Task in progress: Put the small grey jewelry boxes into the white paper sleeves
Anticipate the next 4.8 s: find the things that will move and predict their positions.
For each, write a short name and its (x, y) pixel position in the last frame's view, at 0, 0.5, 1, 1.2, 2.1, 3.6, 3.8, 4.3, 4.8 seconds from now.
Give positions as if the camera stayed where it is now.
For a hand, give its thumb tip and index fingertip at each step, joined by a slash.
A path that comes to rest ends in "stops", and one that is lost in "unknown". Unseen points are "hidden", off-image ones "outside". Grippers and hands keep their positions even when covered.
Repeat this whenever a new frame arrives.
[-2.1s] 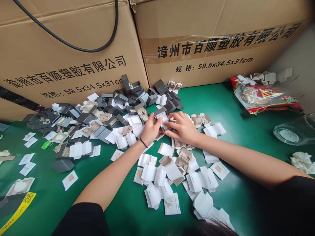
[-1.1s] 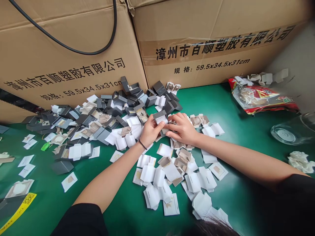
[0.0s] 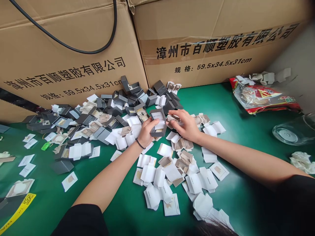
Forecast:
small grey jewelry box: (157, 123) (161, 127) (159, 125) (157, 124) (156, 124) (160, 121) (162, 119) stops
folded white paper sleeve: (172, 119) (173, 120) (169, 115) (169, 116) (165, 115) (168, 117) (168, 116) (167, 118) (166, 119)
left hand: (160, 120)/(161, 118) (163, 123)/(166, 120) (160, 121)/(163, 119) (160, 120)/(163, 119) (157, 120)/(158, 120) (165, 128)/(163, 116) (167, 127)/(163, 116) (164, 122)/(162, 112) (161, 119)/(162, 113)
right hand: (173, 121)/(169, 114) (173, 122)/(170, 116) (170, 124)/(173, 105) (172, 121)/(174, 112) (170, 127)/(170, 124) (168, 127)/(168, 119) (168, 127)/(169, 118) (168, 127)/(167, 122) (170, 126)/(168, 124)

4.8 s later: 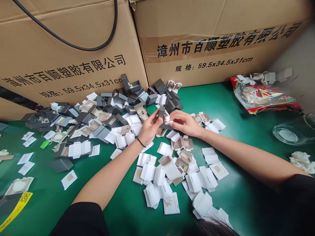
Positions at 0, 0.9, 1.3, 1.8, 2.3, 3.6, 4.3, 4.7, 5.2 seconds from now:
folded white paper sleeve: (166, 118) (163, 117) (165, 117) (169, 122) (170, 120) (170, 122) (170, 123) (167, 123) (167, 122)
left hand: (162, 118)/(163, 111) (159, 116)/(159, 110) (160, 117)/(159, 108) (167, 125)/(163, 109) (165, 121)/(161, 109) (167, 123)/(162, 111) (167, 122)/(162, 112) (164, 119)/(160, 112) (161, 118)/(159, 111)
right hand: (170, 125)/(168, 123) (170, 124)/(168, 121) (171, 125)/(169, 125) (169, 126)/(170, 117) (169, 126)/(170, 118) (169, 127)/(167, 123) (168, 127)/(167, 124) (169, 127)/(165, 121) (172, 118)/(167, 118)

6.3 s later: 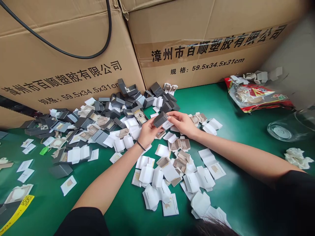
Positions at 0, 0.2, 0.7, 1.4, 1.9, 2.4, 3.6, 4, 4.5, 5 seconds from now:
small grey jewelry box: (160, 120) (162, 121) (165, 116) (163, 116) (167, 116) (161, 121) (170, 123) (160, 118) (173, 123) (178, 130)
folded white paper sleeve: (167, 125) (167, 128) (168, 124) (166, 122) (169, 128) (167, 135) (169, 146) stops
left hand: (163, 123)/(162, 117) (165, 124)/(164, 122) (167, 123)/(163, 118) (167, 124)/(162, 119) (168, 128)/(165, 125) (164, 124)/(160, 121) (158, 121)/(159, 124) (156, 121)/(158, 122) (167, 134)/(163, 122) (164, 134)/(170, 123)
right hand: (168, 119)/(165, 117) (166, 122)/(168, 121) (168, 117)/(168, 118) (165, 126)/(166, 119) (166, 120)/(170, 123) (164, 127)/(168, 131) (177, 121)/(169, 119) (175, 121)/(166, 116) (173, 129)/(169, 127) unknown

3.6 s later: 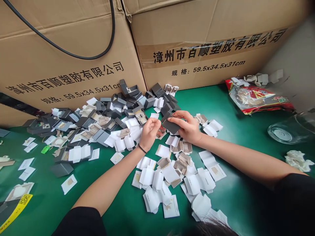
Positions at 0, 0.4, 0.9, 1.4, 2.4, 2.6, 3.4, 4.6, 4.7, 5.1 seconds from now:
small grey jewelry box: (171, 123) (161, 119) (174, 124) (179, 130) (180, 127) (180, 127) (180, 127) (177, 125) (176, 125) (170, 125)
left hand: (159, 121)/(160, 124) (157, 122)/(159, 123) (168, 135)/(164, 123) (165, 134)/(171, 124) (171, 138)/(169, 133) (170, 138)/(169, 132) (171, 137)/(169, 132) (171, 138)/(168, 130) (171, 138)/(166, 130) (170, 134)/(167, 122)
right hand: (178, 122)/(170, 120) (176, 122)/(168, 117) (174, 130)/(170, 128) unknown

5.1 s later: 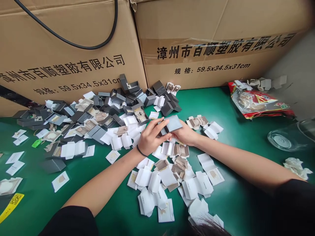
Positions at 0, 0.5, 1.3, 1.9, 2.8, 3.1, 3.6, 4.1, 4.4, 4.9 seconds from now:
small grey jewelry box: (170, 125) (167, 121) (163, 90) (159, 90) stops
small grey jewelry box: (140, 115) (140, 115) (140, 113) (140, 113) (149, 118) (142, 114) (144, 122) (150, 124) (152, 123) (154, 126)
small white paper card: (154, 115) (154, 115) (154, 115) (154, 115) (154, 115) (156, 118) (159, 121) (162, 122) (162, 122) (165, 125)
left hand: (169, 134)/(167, 122) (167, 132)/(165, 118) (167, 92)/(166, 81) (143, 116)/(142, 105) (147, 116)/(148, 108) (142, 113)/(146, 109) (146, 116)/(149, 114) (152, 118)/(156, 117) (153, 117)/(158, 117) (157, 119)/(159, 119)
right hand: (166, 131)/(164, 125) (168, 128)/(165, 122) (171, 122)/(168, 117) (172, 121)/(168, 117) (172, 121)/(168, 120) (160, 120)/(161, 118) (169, 123)/(168, 122) (169, 126)/(166, 124) (170, 124)/(166, 121) (170, 124)/(165, 124)

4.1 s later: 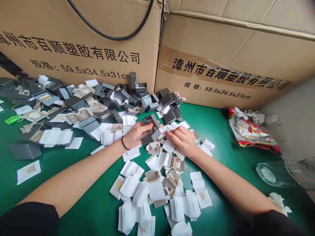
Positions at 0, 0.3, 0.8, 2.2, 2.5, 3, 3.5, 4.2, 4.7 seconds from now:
small grey jewelry box: (150, 128) (152, 129) (154, 132) (164, 130) (163, 131) (162, 133) (163, 133) (163, 133) (155, 125)
small white paper card: (164, 130) (164, 130) (166, 134) (162, 136) (160, 137) (161, 137) (163, 138) (162, 138) (157, 129)
left hand: (154, 123)/(157, 123) (156, 123)/(160, 124) (159, 126)/(160, 125) (164, 141)/(164, 127) (161, 141)/(164, 128) (159, 140)/(164, 128) (163, 143)/(165, 127) (158, 141)/(165, 128) (158, 132)/(158, 124)
right hand: (169, 136)/(166, 133) (170, 133)/(167, 130) (171, 133)/(166, 133) (167, 137)/(165, 137) (166, 138)/(163, 138) (165, 137)/(162, 135) (166, 139)/(165, 139) (165, 138)/(160, 136) (161, 142)/(159, 136)

